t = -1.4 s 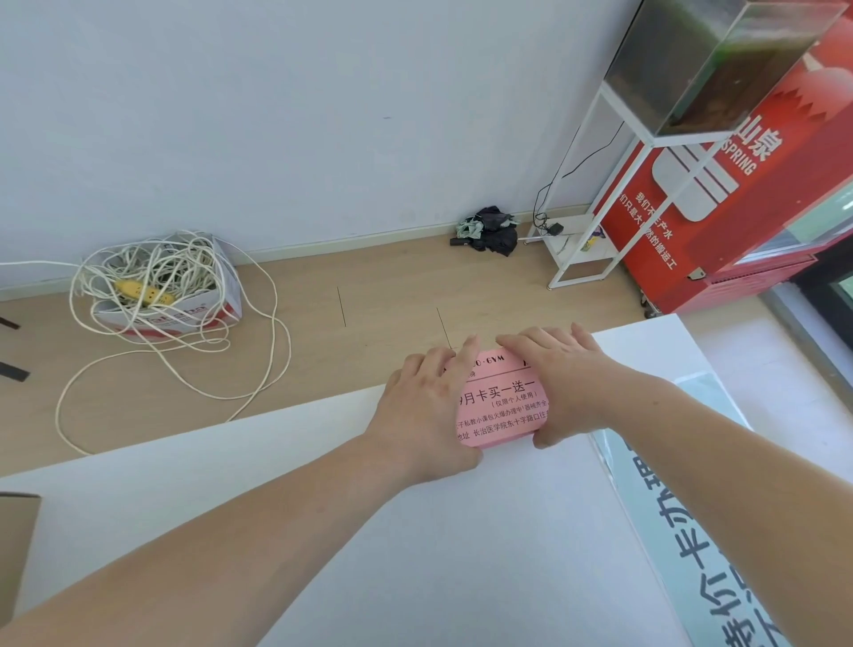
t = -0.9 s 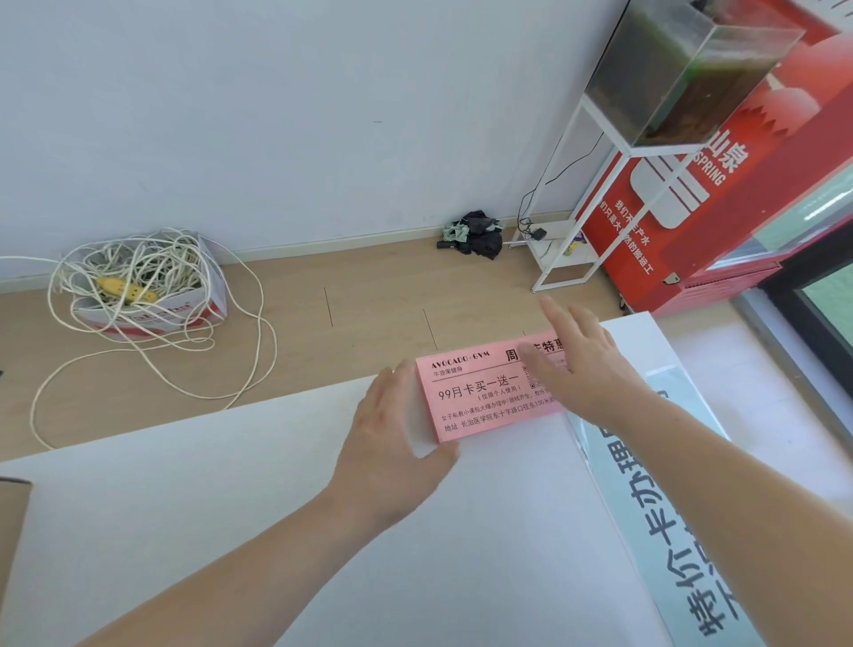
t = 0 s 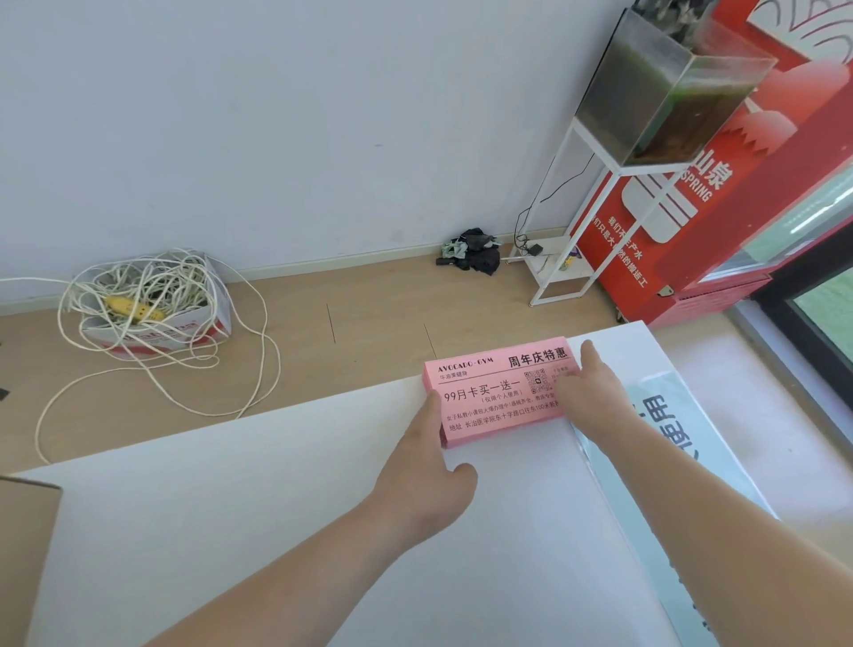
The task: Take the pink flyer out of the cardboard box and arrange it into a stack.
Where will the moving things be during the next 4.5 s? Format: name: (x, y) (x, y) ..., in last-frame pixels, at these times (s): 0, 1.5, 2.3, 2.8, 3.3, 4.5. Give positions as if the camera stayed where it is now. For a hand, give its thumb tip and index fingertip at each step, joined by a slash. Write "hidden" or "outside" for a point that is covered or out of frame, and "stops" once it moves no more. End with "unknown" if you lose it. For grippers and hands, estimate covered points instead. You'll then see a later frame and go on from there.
stack of pink flyers: (504, 390) (528, 357) stops
left hand: (463, 467)/(463, 385) outside outside outside (143, 646)/(147, 558) outside
right hand: (570, 380)/(576, 353) outside outside outside (283, 639)/(317, 547) (289, 644)/(275, 582)

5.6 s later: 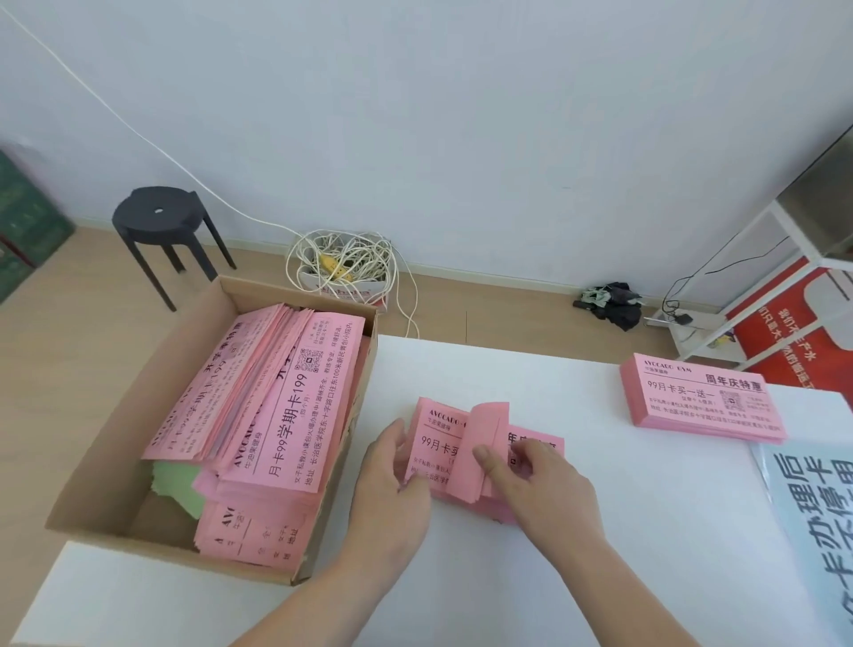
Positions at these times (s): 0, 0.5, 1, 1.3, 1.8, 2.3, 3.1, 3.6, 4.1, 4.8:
left hand: (419, 470)/(420, 416) (434, 511)/(465, 460) (416, 483)/(433, 439) (390, 488)/(398, 429) (435, 506)/(458, 457) (402, 498)/(426, 454) (415, 480)/(444, 453) (425, 472)/(419, 443) (481, 485)/(441, 418) (443, 467)/(448, 446)
right hand: (484, 441)/(506, 456) (484, 452)/(504, 469) (478, 447)/(505, 465) (475, 450)/(505, 462) (475, 446)/(507, 469) (476, 454)/(505, 465) (481, 449)/(508, 453) (513, 456)/(529, 482) (516, 455)/(528, 480) (524, 462)/(532, 485)

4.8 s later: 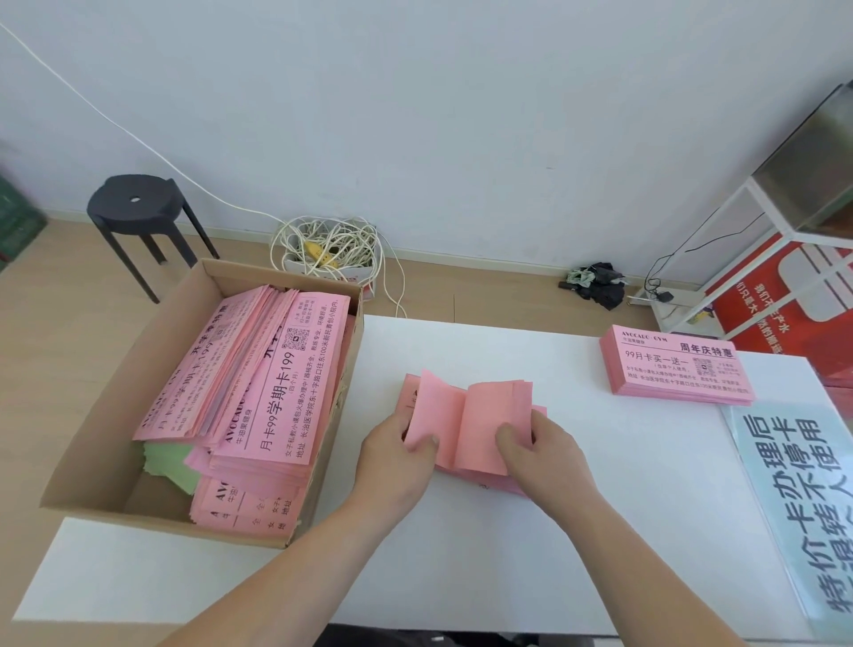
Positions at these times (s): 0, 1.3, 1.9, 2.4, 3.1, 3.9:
left hand: (431, 437)/(435, 417) (425, 431)/(428, 447) (428, 435)/(425, 451) (421, 428)/(425, 439) (492, 458)/(468, 423) (410, 436)/(430, 444)
right hand: (508, 428)/(515, 450) (456, 425)/(484, 455) (489, 425)/(513, 450) (498, 423)/(513, 448) (481, 418)/(498, 450) (489, 423)/(503, 445)

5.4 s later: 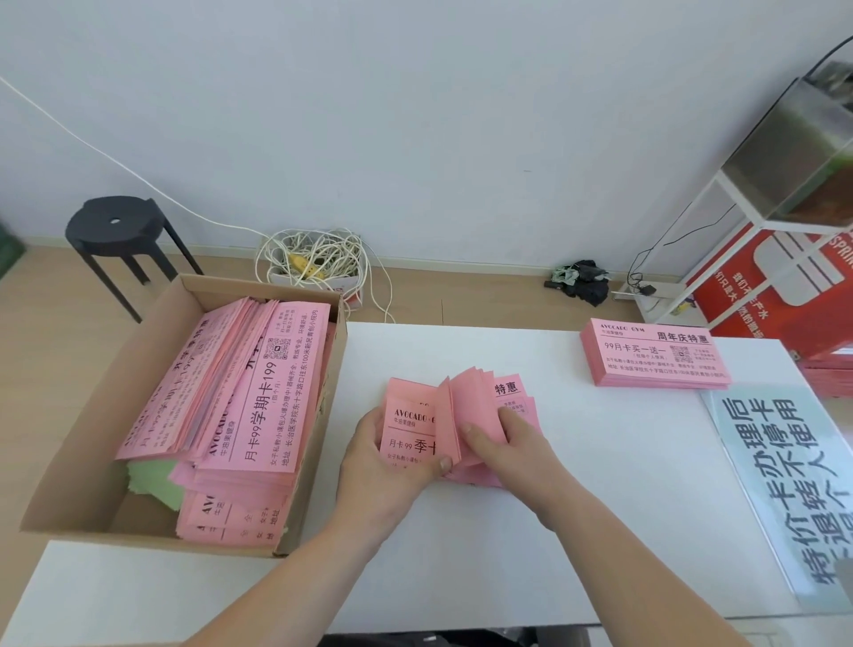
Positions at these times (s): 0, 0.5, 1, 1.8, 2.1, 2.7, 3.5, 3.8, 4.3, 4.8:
bundle of pink flyers: hidden hidden hidden hidden hidden (481, 428) (513, 516) (509, 499) (508, 492) (527, 427)
left hand: (452, 463)/(409, 411) (398, 442)/(420, 446) (428, 444)/(422, 457) (449, 476)/(420, 422) (379, 467)/(404, 428) (423, 436)/(433, 406) (445, 521)/(450, 497) (454, 521)/(462, 480) (433, 512)/(442, 470) (456, 442)/(474, 419)
right hand: (468, 423)/(471, 430) (465, 423)/(470, 421) (457, 421)/(471, 426) (464, 422)/(473, 422) (460, 423)/(473, 420) (529, 448)/(577, 407) (576, 531)/(586, 499) (569, 539)/(568, 503) (579, 521)/(569, 500) (608, 463)/(593, 426)

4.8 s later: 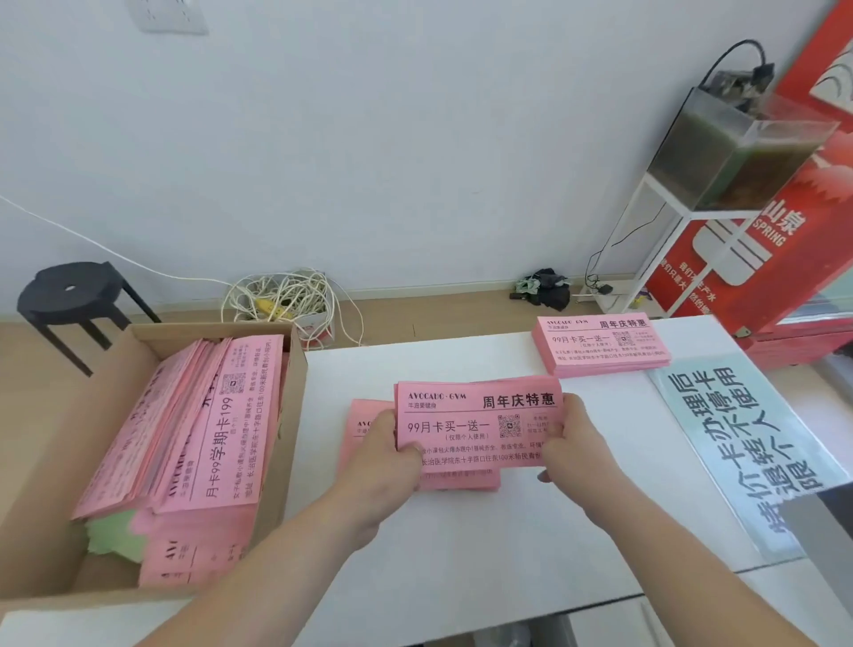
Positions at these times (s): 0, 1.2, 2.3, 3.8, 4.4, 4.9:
bundle of pink flyers: (480, 423) (605, 332) (604, 330) hidden hidden hidden
left hand: (413, 447)/(428, 422) (586, 350)/(556, 313) (589, 365)/(567, 292) (420, 505)/(395, 440) (393, 510)/(381, 448) (392, 515)/(387, 453)
right hand: (558, 445)/(541, 413) (644, 328)/(664, 311) (606, 378)/(597, 296) (441, 448)/(425, 424) (453, 466)/(422, 417) (473, 440)/(460, 403)

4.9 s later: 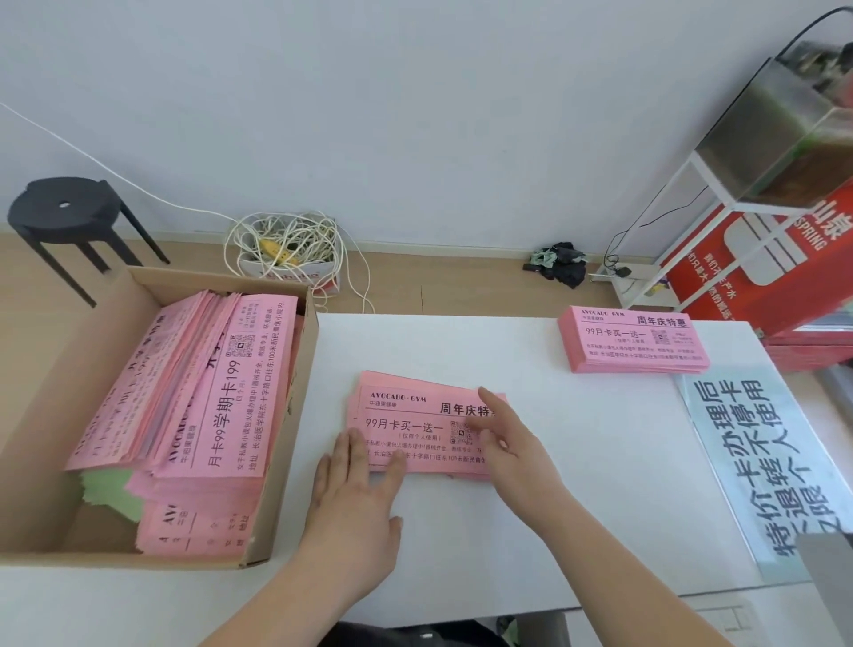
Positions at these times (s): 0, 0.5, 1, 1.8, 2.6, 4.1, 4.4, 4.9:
thin bunch of pink flyers: hidden (459, 428) (448, 432) (431, 433) (484, 387) (642, 327) (643, 328) (653, 321)
left hand: (399, 500)/(399, 435) (448, 534)/(469, 472) (390, 438)/(394, 430) (362, 448)/(379, 441) (411, 362)/(437, 351) (610, 355)/(607, 309) (609, 361)/(599, 330) (529, 361)/(527, 331)
right hand: (491, 434)/(482, 392) (437, 420)/(449, 417) (442, 415)/(453, 425) (457, 434)/(458, 451) (540, 399)/(538, 384) (658, 373)/(677, 310) (661, 369)/(671, 323) (578, 350)/(574, 325)

